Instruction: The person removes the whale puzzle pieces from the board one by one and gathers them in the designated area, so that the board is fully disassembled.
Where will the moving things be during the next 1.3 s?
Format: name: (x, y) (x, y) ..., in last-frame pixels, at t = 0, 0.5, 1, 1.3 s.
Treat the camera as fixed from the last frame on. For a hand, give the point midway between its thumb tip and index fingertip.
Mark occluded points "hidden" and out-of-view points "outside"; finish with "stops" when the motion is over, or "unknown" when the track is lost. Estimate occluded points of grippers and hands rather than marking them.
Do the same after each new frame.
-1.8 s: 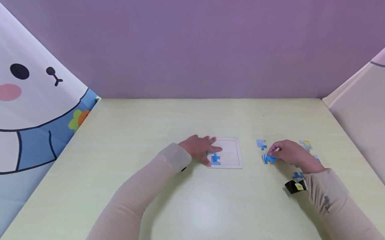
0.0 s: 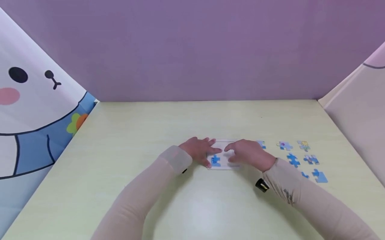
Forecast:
right hand: (226, 157) (218, 165) (219, 162) unknown

